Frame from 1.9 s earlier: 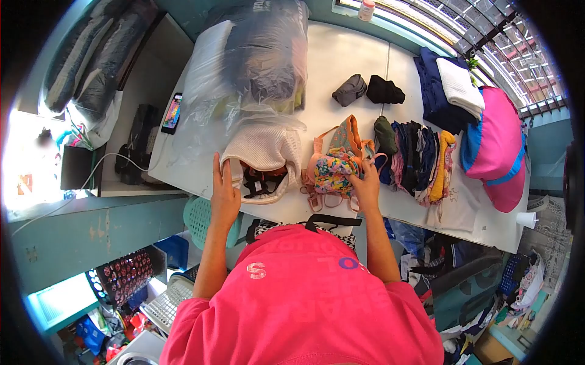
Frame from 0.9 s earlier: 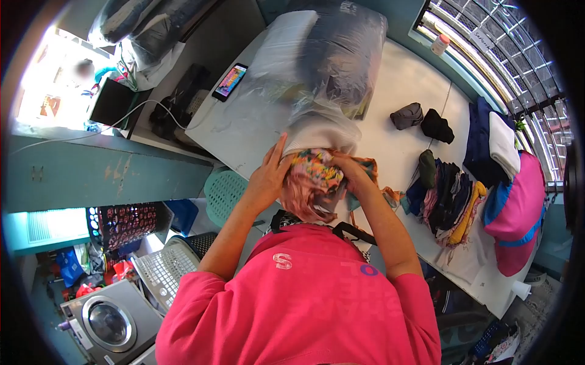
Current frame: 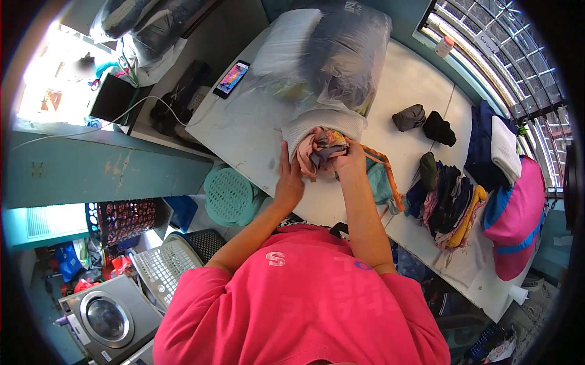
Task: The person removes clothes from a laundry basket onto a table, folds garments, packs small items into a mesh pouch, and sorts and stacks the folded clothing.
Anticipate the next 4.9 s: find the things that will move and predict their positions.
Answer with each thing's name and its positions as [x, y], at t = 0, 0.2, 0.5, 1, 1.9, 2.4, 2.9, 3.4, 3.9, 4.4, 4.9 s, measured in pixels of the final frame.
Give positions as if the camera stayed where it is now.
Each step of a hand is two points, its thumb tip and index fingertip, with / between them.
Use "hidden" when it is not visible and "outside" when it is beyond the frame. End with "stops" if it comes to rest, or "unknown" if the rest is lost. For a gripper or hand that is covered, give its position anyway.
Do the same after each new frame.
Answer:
beige mesh pouch: [324, 132] [327, 131] [322, 134] [320, 141] [320, 139] [317, 137] [322, 143] [337, 176] [333, 177] [340, 169] [331, 169]
colorful floral bra bundle: [322, 149] [320, 143] [324, 150] [317, 168] [328, 170] hidden hidden hidden hidden hidden hidden
teal and orange bra: [379, 181] [379, 181] [379, 181] [379, 181] [367, 163] [360, 164] [348, 144] [340, 163] [335, 168] [337, 159] [332, 163]
left hand: [299, 176]/[296, 148] [319, 172]/[298, 146] [308, 178]/[290, 144] [309, 195]/[310, 167] [320, 176]/[322, 156] [331, 171]/[335, 164] [316, 156]/[341, 125] [295, 171]/[302, 141] [293, 161]/[305, 144] [306, 149]/[315, 145] [304, 142]/[320, 120]
right hand: [345, 135]/[338, 130] [342, 135]/[340, 132] [336, 142]/[347, 137] [332, 150]/[344, 146] [374, 138]/[380, 134] [358, 151]/[361, 147] [332, 171]/[335, 153] [317, 194]/[315, 184] [360, 204]/[349, 224] [387, 154]/[385, 155] [333, 162]/[325, 148]

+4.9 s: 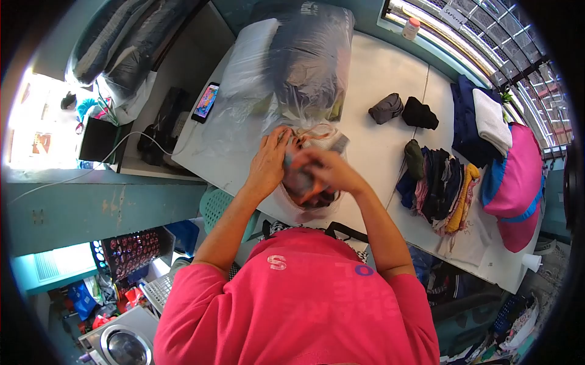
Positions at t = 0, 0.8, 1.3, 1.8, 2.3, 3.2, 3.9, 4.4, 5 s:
beige mesh pouch: [309, 178] [300, 184] [306, 178] [306, 171] [309, 177] [344, 178] [333, 161] [327, 161] [318, 159]
teal and orange bra: [306, 173] [293, 181] [296, 189] [308, 169] stops
rolled olive green socks: [413, 159] [413, 159] [413, 159] [413, 159] [413, 159] [413, 159] [412, 151] [396, 147] [390, 137]
left hand: [278, 155]/[290, 132] [270, 172]/[281, 155] [281, 169]/[289, 143] [270, 175]/[272, 155] [261, 198]/[259, 163] [280, 155]/[300, 135] [290, 156]/[305, 139] [278, 146]/[287, 122] [273, 155]/[277, 125]
right hand: [309, 171]/[298, 159] [324, 153]/[325, 153] [301, 173]/[305, 163] [333, 173]/[330, 165] [372, 189]/[365, 186] [374, 177]/[382, 182] [414, 159]/[416, 151] [387, 164]/[405, 144] [385, 149]/[400, 135]

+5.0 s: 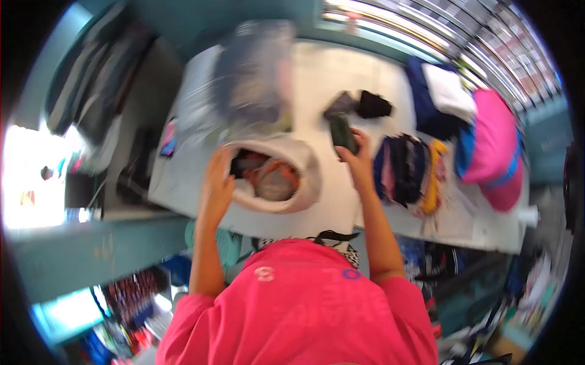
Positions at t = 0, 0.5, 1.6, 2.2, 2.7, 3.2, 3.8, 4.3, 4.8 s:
beige mesh pouch: [272, 173] [280, 170] [277, 177] [280, 168] [278, 173] [277, 177] [277, 172] [289, 170] [304, 168]
rolled olive green socks: [343, 135] [239, 170] hidden hidden hidden hidden hidden hidden hidden
rolled black socks: [373, 105] [373, 105] [363, 105] [242, 162] [240, 160] [240, 160] [240, 160] hidden hidden
rolled gray socks: [339, 105] [339, 105] [339, 105] [339, 105] [333, 114] [342, 101] [240, 187] hidden hidden
left hand: [230, 179]/[228, 150] [222, 179]/[225, 152] [222, 173]/[222, 146] [222, 183]/[224, 153] [226, 182]/[219, 155] [220, 181]/[219, 152] [216, 184]/[222, 156] [234, 189]/[236, 167] [252, 207]/[236, 173]
right hand: [338, 148]/[352, 130] [239, 180]/[238, 166] [368, 98]/[359, 100] [238, 157]/[251, 143] [320, 92]/[327, 85] [337, 108]/[343, 92] [237, 192]/[225, 190] [298, 171]/[305, 161] [252, 198]/[250, 187]

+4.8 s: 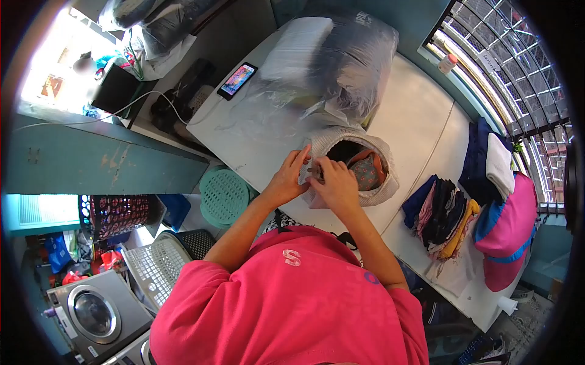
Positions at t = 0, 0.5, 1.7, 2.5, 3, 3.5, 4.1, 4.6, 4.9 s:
beige mesh pouch: [355, 169] [352, 167] [369, 183] [423, 90] stops
left hand: [307, 184]/[310, 145] [309, 177]/[307, 157] [320, 186]/[319, 176] [415, 61]/[413, 50] [434, 169]/[434, 162] [456, 232]/[466, 226] [437, 223]/[441, 203] [464, 228]/[460, 216] [460, 215]/[452, 207]
right hand: [315, 176]/[319, 165] [318, 180]/[314, 169] [446, 170]/[446, 172] [503, 154]/[502, 150] [472, 263]/[471, 260] [460, 226]/[472, 227] [464, 238]/[466, 232] [459, 229]/[467, 227] [446, 226]/[467, 223]

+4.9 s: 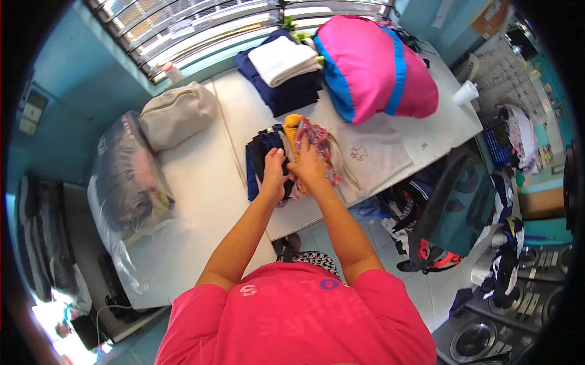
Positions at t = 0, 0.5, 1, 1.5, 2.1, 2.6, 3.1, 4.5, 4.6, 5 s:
folded yellow and maroon floral clothes: [309, 146] [330, 144] [299, 155] [254, 169] [203, 188] [177, 206] [192, 203] [204, 236] [181, 234] [202, 286]
folded pink floral garment: [326, 155] [331, 147] hidden hidden [188, 214] [179, 230] [173, 243] [155, 296] [156, 285] [168, 247]
folded black garment: [313, 142] [318, 135] hidden hidden [188, 215] [162, 210] [155, 217] [133, 268] [137, 255] [177, 247]
folded pale pink garment: [302, 161] [315, 158] hidden hidden [186, 236] [185, 231] [173, 243] hidden hidden [184, 263]
left hand: [280, 149]/[277, 149] [300, 157]/[299, 147] [264, 144]/[291, 127] [221, 169]/[243, 148] [159, 203]/[179, 181] [160, 217]/[172, 195] [155, 225]/[171, 200] [146, 294]/[148, 271] [144, 279]/[151, 255] [161, 246]/[170, 227]
right hand: [290, 167]/[305, 136] [327, 151]/[331, 132] [297, 181]/[295, 151] [231, 217]/[228, 184] [194, 188]/[192, 174] [166, 237]/[165, 213] [189, 196]/[187, 185] [211, 228]/[211, 220] [191, 241]/[188, 234] [180, 259]/[175, 246]

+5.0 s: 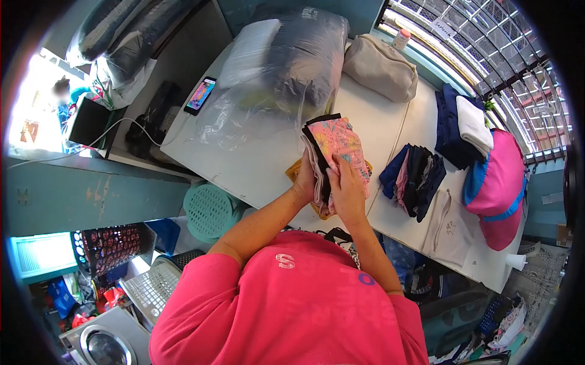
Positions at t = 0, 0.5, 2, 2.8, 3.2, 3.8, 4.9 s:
folded pink floral garment: [342, 153] [387, 183] [351, 172] [365, 162] stops
folded black garment: [317, 155] [317, 154] [294, 155] [321, 165] [313, 154] [322, 162] [374, 150]
folded pale pink garment: [313, 173] [296, 209] [297, 203] [312, 212] [321, 200] [317, 204] [312, 168]
left hand: [308, 140]/[334, 136] [254, 140]/[294, 134] [253, 141]/[288, 135] [283, 152]/[317, 148] [286, 142]/[322, 142] [291, 147]/[326, 153] [274, 143]/[313, 142]
right hand: [330, 172]/[335, 157] [412, 173]/[411, 160] [342, 194]/[354, 179] [360, 160]/[339, 154] [333, 146]/[328, 134] [336, 158]/[342, 151] [383, 138]/[392, 126]

